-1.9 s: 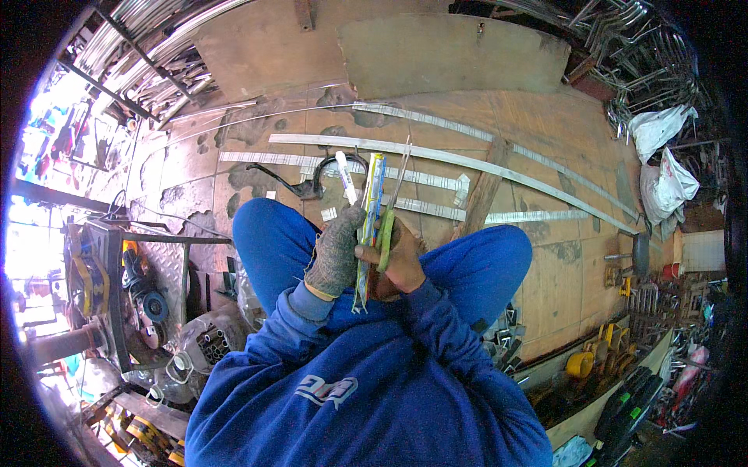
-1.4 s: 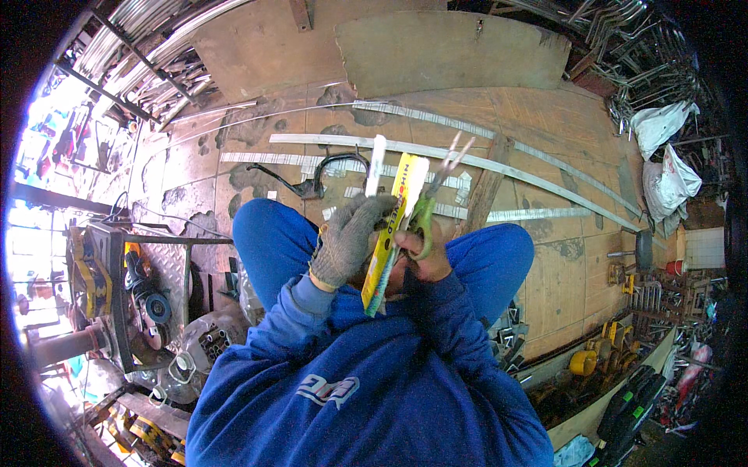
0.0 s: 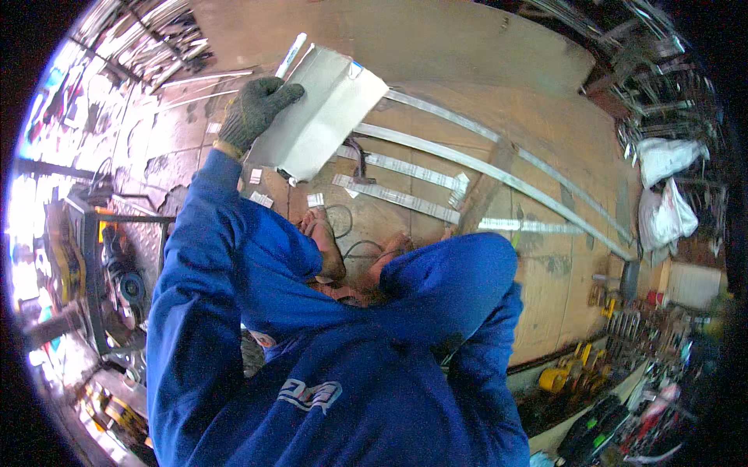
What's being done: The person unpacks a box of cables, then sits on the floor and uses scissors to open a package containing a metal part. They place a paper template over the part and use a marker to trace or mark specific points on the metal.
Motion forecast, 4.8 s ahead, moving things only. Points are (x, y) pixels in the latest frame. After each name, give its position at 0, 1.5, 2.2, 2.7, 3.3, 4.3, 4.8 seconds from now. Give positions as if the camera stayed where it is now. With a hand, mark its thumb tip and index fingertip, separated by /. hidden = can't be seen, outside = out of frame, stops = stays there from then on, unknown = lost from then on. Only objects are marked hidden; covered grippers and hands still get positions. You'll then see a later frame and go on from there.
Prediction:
flattened yellow and white cardboard package: (320, 114) (343, 200) (380, 144) (365, 148) (444, 85) (347, 225) (360, 139)
white marker pen: (290, 58) (327, 125) (290, 118) (266, 114) (342, 198) (311, 190) (293, 185)
black metal pedal lever with bracket: (358, 158) (358, 158) (358, 158) (358, 158) (358, 158) (300, 161) (293, 142)
left hand: (300, 91)/(286, 99) (332, 172)/(325, 171) (304, 136)/(309, 141) (285, 117)/(291, 129) (347, 217)/(346, 213) (286, 175)/(292, 177) (296, 154)/(296, 155)
right hand: (496, 254)/(501, 252) (391, 152)/(392, 140) (450, 128)/(449, 116) (442, 115)/(431, 123) (539, 117)/(523, 107) (387, 185)/(388, 192) (409, 152)/(397, 156)

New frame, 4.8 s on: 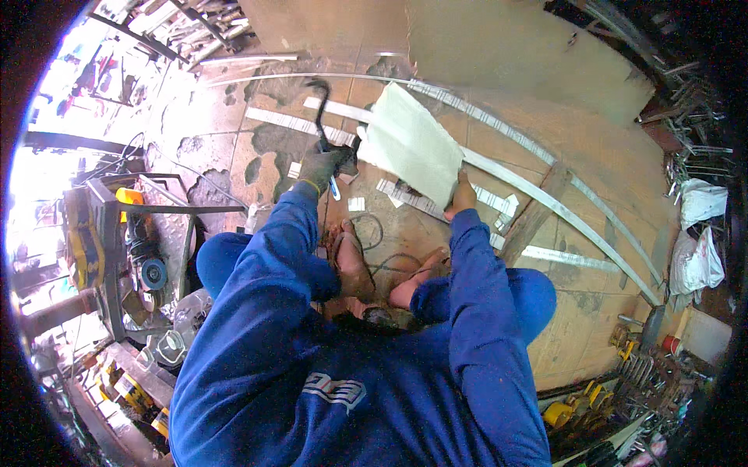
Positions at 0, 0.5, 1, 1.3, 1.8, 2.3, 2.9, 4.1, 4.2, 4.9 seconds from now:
flattened yellow and white cardboard package: (411, 145) (475, 274) (452, 364) (432, 366) (411, 367) (417, 353) (627, 329) (418, 345) (419, 340) hidden
white marker pen: (334, 187) (302, 230) (361, 332) (343, 310) (332, 314) (333, 310) (351, 334) hidden hidden hidden
black metal pedal lever with bracket: (339, 152) (268, 353) outside (351, 431) (317, 341) (325, 339) (345, 421) (319, 431) outside outside
left hand: (341, 154)/(340, 154) (304, 166)/(304, 164) (369, 307)/(374, 291) (371, 317)/(365, 298) (366, 321)/(364, 304) (366, 317)/(358, 298) (354, 280)/(360, 288) (378, 307)/(348, 289) (386, 307)/(356, 286) (371, 285)/(374, 278)
right hand: (463, 167)/(448, 168) (588, 237)/(563, 214) (534, 378)/(525, 369) (519, 375)/(516, 372) (484, 373)/(504, 367) (383, 354)/(388, 316) (519, 367)/(548, 347) (441, 324)/(456, 280) (420, 306)/(422, 268) unknown

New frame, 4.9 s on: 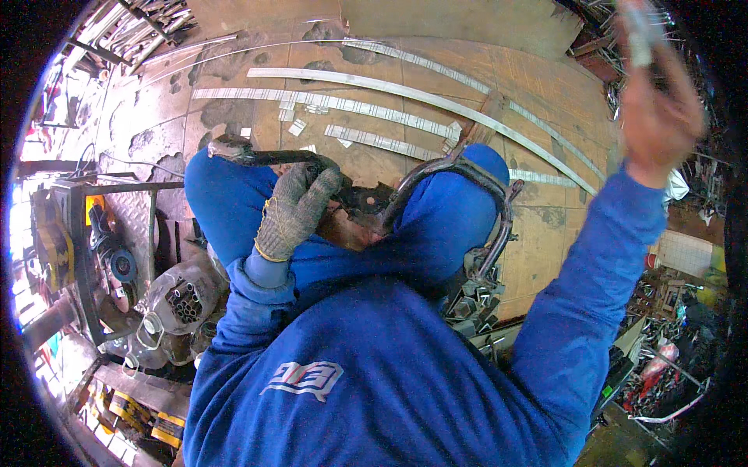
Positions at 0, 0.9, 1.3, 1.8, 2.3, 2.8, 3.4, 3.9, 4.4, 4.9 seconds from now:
flattened yellow and white cardboard package: (639, 41) (495, 220) (386, 239) (396, 238) (414, 228) (431, 257) (391, 222) (385, 206) (363, 170) (350, 206)
black metal pedal lever with bracket: (368, 201) (367, 198) (319, 172) (318, 173) (324, 141) (416, 181) (419, 199) (400, 160) (389, 157) (369, 223)
left hand: (336, 175)/(338, 176) (335, 173)/(339, 171) (353, 204)/(339, 180) (357, 209)/(335, 184) (366, 180)/(351, 135) (394, 186)/(390, 154) (367, 176)/(358, 136) (341, 123)/(381, 119) (352, 155)/(354, 113) (348, 218)/(365, 179)
right hand: (629, 43)/(641, 12) (571, 151)/(576, 107) (383, 201)/(376, 177) (376, 211)/(376, 173) (390, 190)/(404, 146) (440, 243)/(448, 215) (390, 187)/(351, 142) (394, 129)/(390, 103) (390, 121)/(454, 81) (404, 239)/(433, 199)

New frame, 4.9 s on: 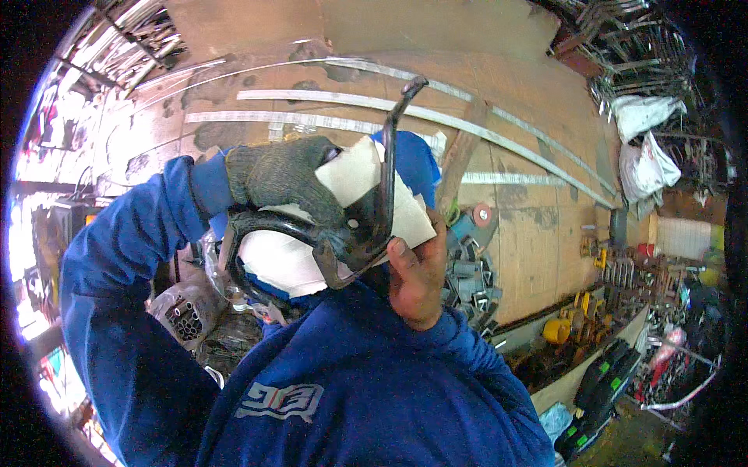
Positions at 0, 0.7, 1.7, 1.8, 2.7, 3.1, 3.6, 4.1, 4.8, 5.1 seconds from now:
flattened yellow and white cardboard package: (333, 216) (346, 225) (376, 191) (379, 193) (409, 183) (404, 193) (411, 190) (403, 203) (444, 193) (428, 198)
white marker pen: hidden hidden hidden hidden hidden hidden hidden (411, 128) (521, 118) (500, 164)
black metal pedal lever with bracket: (353, 231) (372, 220) (410, 168) (416, 175) (434, 184) (432, 187) (439, 188) (443, 188) (403, 183) (407, 193)
black marker cap: hidden hidden hidden hidden hidden hidden hidden (430, 112) (511, 101) (497, 154)
left hand: (331, 226)/(347, 190) (352, 202)/(368, 168) (392, 150)/(402, 135) (399, 161)/(402, 137) (419, 172)/(435, 141) (416, 171)/(443, 143) (425, 144)/(446, 125) (420, 87)/(450, 101) (422, 166)/(448, 136) (432, 178)/(449, 152)
right hand: (385, 243)/(414, 204) (412, 230)/(419, 213) (443, 172)/(442, 152) (444, 174)/(445, 157) (472, 174)/(461, 141) (464, 183)/(447, 135) (470, 185)/(476, 118) (427, 125)/(440, 110) (485, 126)/(486, 98) (451, 180)/(465, 138)

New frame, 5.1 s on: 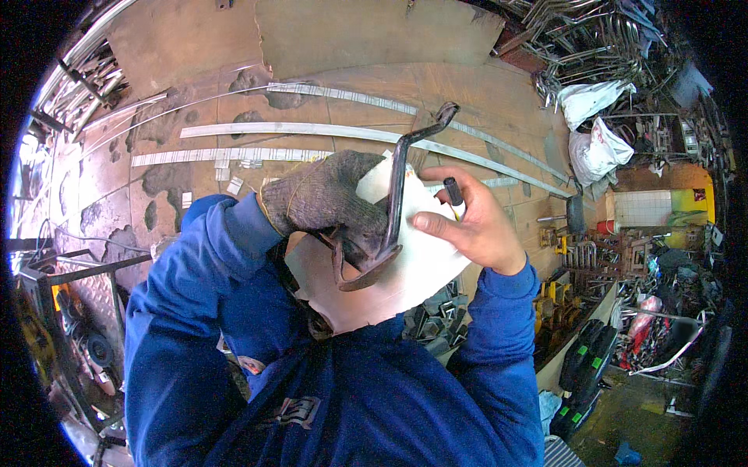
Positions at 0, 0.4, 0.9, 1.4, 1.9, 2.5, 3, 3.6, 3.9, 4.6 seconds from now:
flattened yellow and white cardboard package: (386, 245) (493, 258) (332, 271) (323, 255) (306, 237) (333, 242) (324, 251) (315, 251) (318, 251) (329, 275)
white marker pen: (456, 201) (444, 229) (433, 255) (386, 217) (346, 221) (369, 212) (321, 168) (326, 191) (318, 188) (294, 217)
black metal pedal lever with bracket: (365, 243) (429, 317) (299, 262) (301, 256) (293, 259) (316, 248) (308, 249) (301, 250) (304, 249) (315, 260)
black marker cap: (452, 190) (444, 217) (437, 242) (377, 198) (330, 213) (353, 196) (303, 164) (312, 185) (307, 186) hidden
left hand: (388, 227)/(403, 194) (444, 304)/(433, 201) (303, 261)/(292, 227) (277, 254)/(283, 197) (274, 250)/(273, 214) (274, 249)/(273, 214) (267, 225)/(278, 210) (240, 270)/(264, 209) (257, 286)/(255, 223) (277, 232)/(294, 230)
right hand: (408, 224)/(418, 176) (499, 259)/(475, 198) (418, 250)/(425, 232) (377, 224)/(376, 186) (314, 241)/(325, 200) (342, 226)/(363, 192) (322, 178)/(315, 158) (313, 197)/(316, 181) (314, 196)/(313, 182) (289, 233)/(277, 219)

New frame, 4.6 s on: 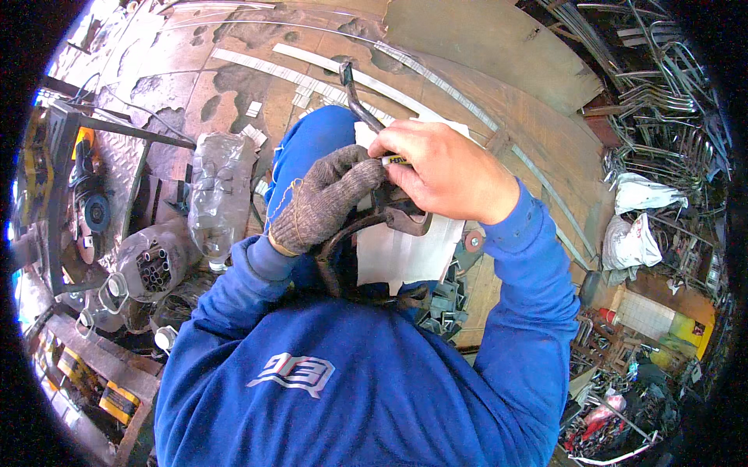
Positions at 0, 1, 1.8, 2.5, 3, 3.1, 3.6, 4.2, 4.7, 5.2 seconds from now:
flattened yellow and white cardboard package: (407, 228) (418, 202) (407, 202) (408, 207) (407, 202) (410, 199) (415, 198) (400, 218) (394, 222) (389, 223)
white marker pen: (395, 161) (490, 178) (474, 153) (456, 142) (476, 102) (493, 126) (500, 164) (431, 114) (414, 116) (427, 137)
black metal pedal lever with bracket: (392, 210) (402, 194) (402, 194) (404, 196) (402, 194) (402, 192) (403, 194) (400, 193) stops
left hand: (370, 167)/(382, 174) (356, 174)/(358, 181) (367, 193)/(370, 176) (360, 189)/(370, 174) (348, 166)/(372, 167) (358, 173)/(376, 170) (347, 159)/(364, 169) (341, 149)/(361, 174) stops
right hand: (387, 172)/(382, 154) (491, 162)/(485, 123) (425, 146)/(431, 125) (411, 148)/(417, 135) (426, 118)/(431, 108) (456, 114)/(454, 101) (467, 154)/(476, 129) (380, 115)/(399, 124) (368, 122)/(388, 123) (376, 132)/(396, 139)

